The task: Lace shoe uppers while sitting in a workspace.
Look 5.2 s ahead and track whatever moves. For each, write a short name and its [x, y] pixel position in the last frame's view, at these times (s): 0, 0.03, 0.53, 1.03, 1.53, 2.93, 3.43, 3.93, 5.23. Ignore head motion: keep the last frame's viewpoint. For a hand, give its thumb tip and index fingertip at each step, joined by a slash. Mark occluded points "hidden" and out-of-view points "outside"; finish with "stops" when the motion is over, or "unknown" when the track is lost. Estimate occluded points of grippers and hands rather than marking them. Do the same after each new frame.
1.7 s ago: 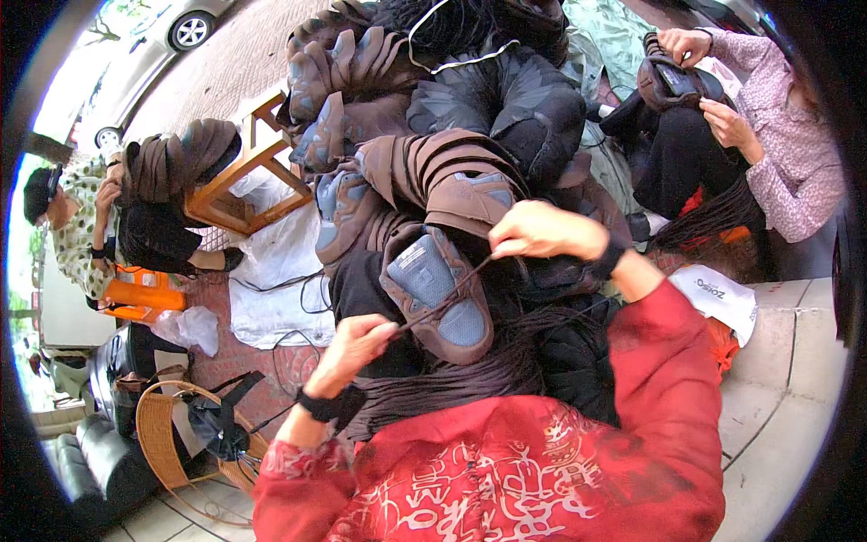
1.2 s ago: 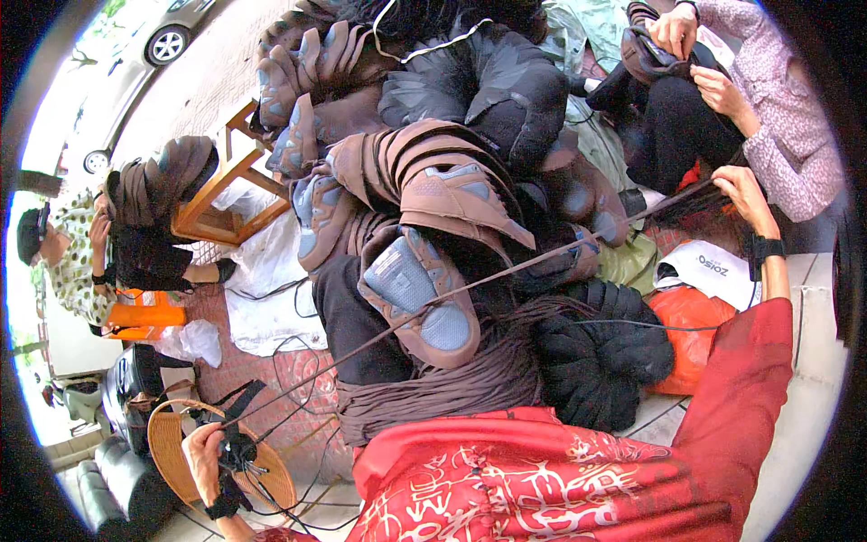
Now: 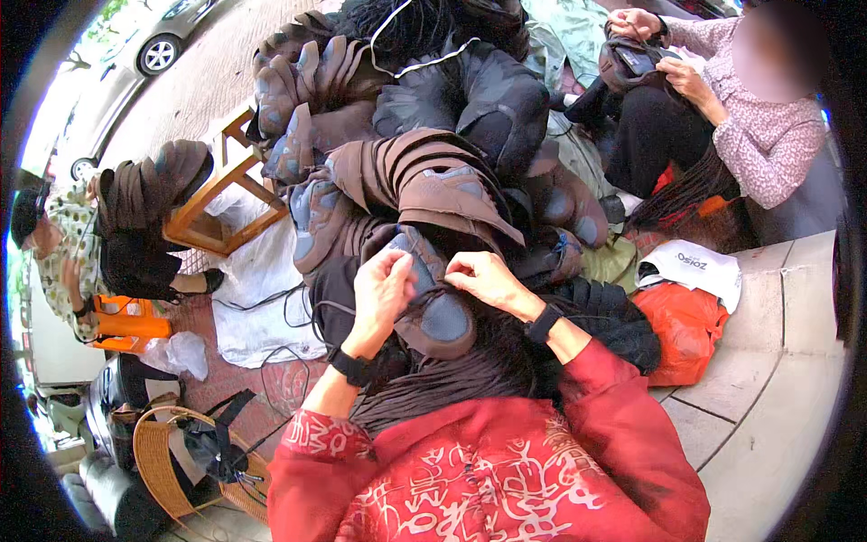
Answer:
brown shoelace: [431, 291] [431, 291] [428, 289] [408, 315] [413, 314] [419, 306] [419, 301] [417, 304] [430, 282]
left hand: [406, 258]/[410, 264] [413, 255]/[416, 262] [424, 258]/[429, 263] [402, 318]/[404, 319] [408, 317]/[402, 322] [403, 342]/[403, 323] [406, 328]/[402, 319] [400, 310]/[406, 312] [415, 275]/[416, 269]
right hand: [448, 278]/[451, 277] [448, 277]/[450, 277] [445, 277]/[448, 278] [409, 304]/[406, 297] [422, 308]/[413, 302] [440, 266]/[416, 253] [442, 216]/[419, 195] [424, 262]/[420, 254] [443, 271]/[436, 254]

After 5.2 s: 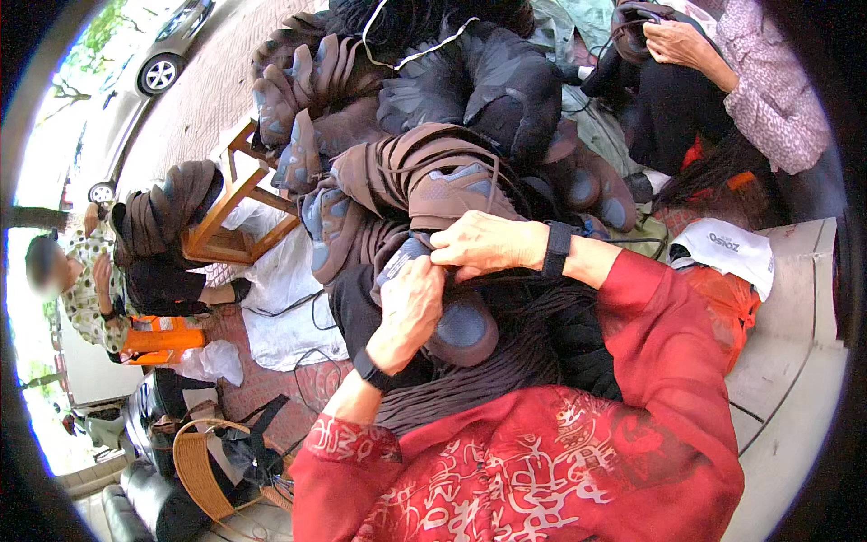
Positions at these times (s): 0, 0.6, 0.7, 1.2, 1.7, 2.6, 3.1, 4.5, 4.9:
brown shoelace: [447, 289] [453, 288] [456, 288] [450, 305] [443, 309] [432, 304] stops
left hand: [431, 282]/[432, 275] [446, 310]/[454, 292] [443, 301]/[446, 288] [344, 380]/[343, 378] [472, 359]/[470, 340] [209, 410]/[217, 410] [329, 360]/[318, 352] [381, 348]/[382, 344] [241, 430]/[240, 423]
right hand: [460, 277]/[451, 260] [449, 270]/[440, 264] [448, 253]/[435, 240] [505, 309]/[486, 282] [512, 317]/[507, 310] [460, 301]/[450, 287] [478, 309]/[454, 291] [491, 264]/[493, 257] [648, 121]/[650, 119]

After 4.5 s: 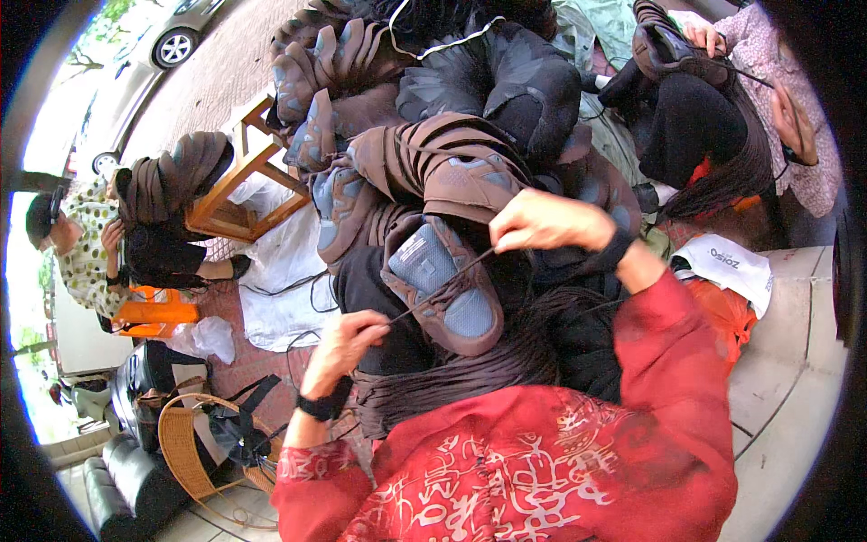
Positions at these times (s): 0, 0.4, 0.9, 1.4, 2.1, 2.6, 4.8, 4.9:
left hand: [385, 331]/[385, 327] [231, 406]/[230, 399] [215, 414]/[212, 409] [367, 277]/[366, 260] [441, 248]/[446, 251] [385, 274]/[390, 269] [434, 327]/[427, 310] [432, 323]/[424, 315]
right hand: [503, 253]/[505, 247] [662, 131]/[664, 130] [725, 157]/[716, 145] [488, 251]/[484, 246] [473, 261]/[474, 260] [458, 263]/[460, 248] [453, 258]/[453, 253] [448, 267]/[449, 262]

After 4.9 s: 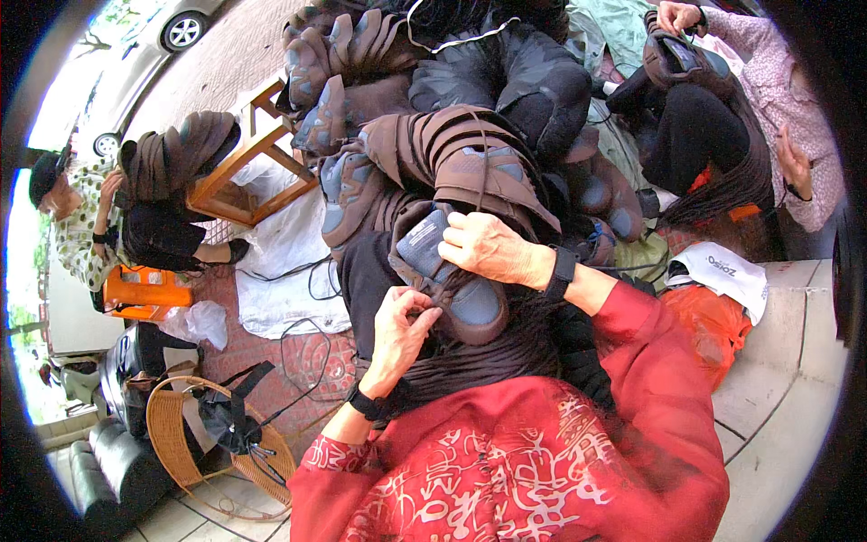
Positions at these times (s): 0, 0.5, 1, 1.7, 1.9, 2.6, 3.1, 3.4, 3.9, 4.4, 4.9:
brown shoelace: [448, 286] [448, 285] [449, 283] [446, 285] [445, 285] [445, 286] [445, 281] [446, 273] [459, 262] [449, 270] [449, 268]
left hand: [435, 311]/[429, 301] [428, 288]/[426, 293] [434, 289]/[430, 289] [416, 280]/[420, 295] [413, 281]/[420, 291] [418, 292]/[409, 292] [405, 291]/[399, 281] [422, 269]/[422, 252] [454, 256]/[458, 241] [395, 266]/[397, 260] [319, 310]/[315, 287]
right hand: [456, 253]/[457, 249] [446, 252]/[446, 248] [457, 244]/[458, 239] [441, 254]/[446, 249] [440, 253]/[446, 248] [440, 255]/[447, 249] [440, 254]/[447, 246] [448, 228]/[452, 221] [472, 247]/[460, 228] [473, 247]/[463, 229] [476, 242]/[471, 225]

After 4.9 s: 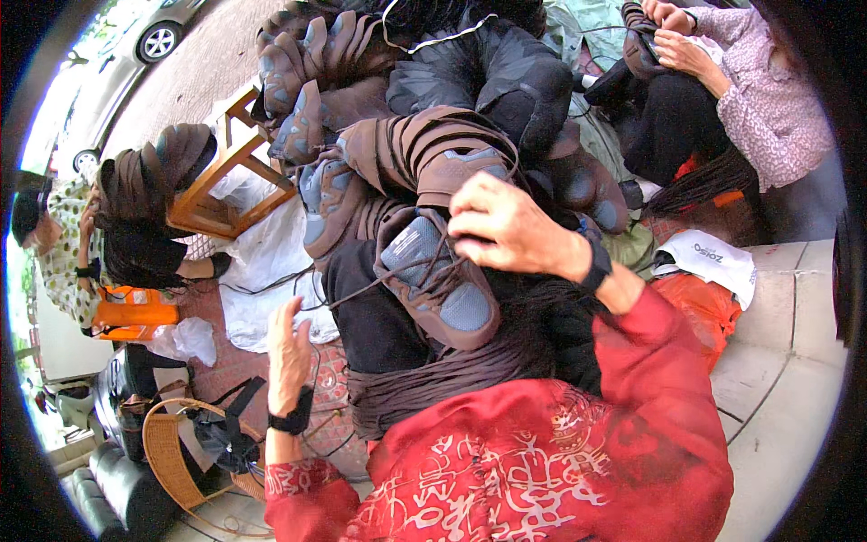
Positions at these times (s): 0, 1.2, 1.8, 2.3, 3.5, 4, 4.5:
left hand: [307, 325]/[300, 302] [356, 290]/[344, 280] [367, 304]/[350, 278] [396, 301]/[395, 309] [267, 437]/[265, 429] [253, 403]/[255, 404] [396, 244]/[391, 223]
right hand: [463, 248]/[457, 230] [466, 261]/[467, 250] [449, 254]/[440, 239] [449, 259]/[456, 248] [669, 147]/[669, 142] [589, 231]/[584, 224] [462, 239]/[460, 236]

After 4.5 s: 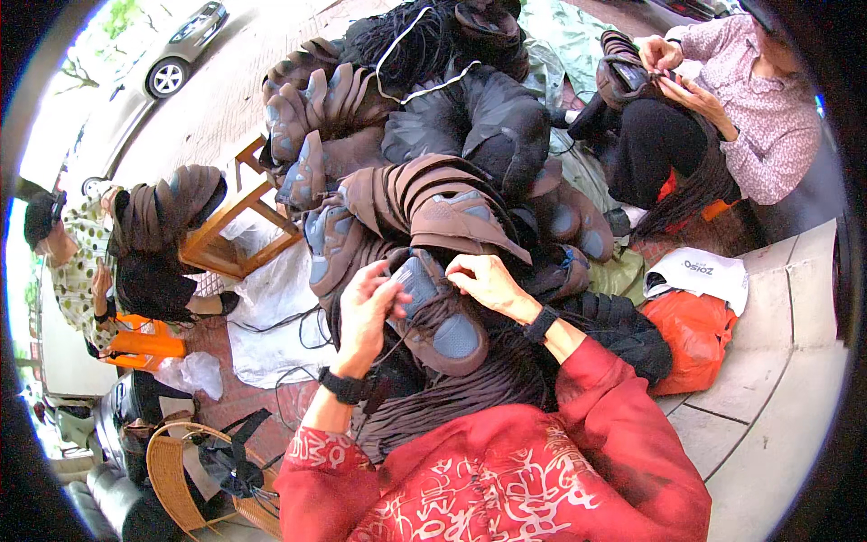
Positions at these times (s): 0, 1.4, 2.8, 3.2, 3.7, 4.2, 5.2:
brown shoelace: [435, 310] [418, 333] [421, 330] [421, 330] [429, 293] [435, 300] [427, 319]
left hand: [392, 281]/[388, 263] [400, 327]/[402, 325] [400, 323]/[393, 322] [401, 322]/[392, 321] [418, 280]/[417, 273] [436, 282]/[430, 272] [405, 286]/[392, 267]
right hand: [452, 275]/[450, 273] [415, 312]/[405, 306] [414, 317]/[399, 309] [405, 314]/[404, 306] [437, 232]/[437, 227] [451, 284]/[428, 261] [435, 296]/[431, 293]

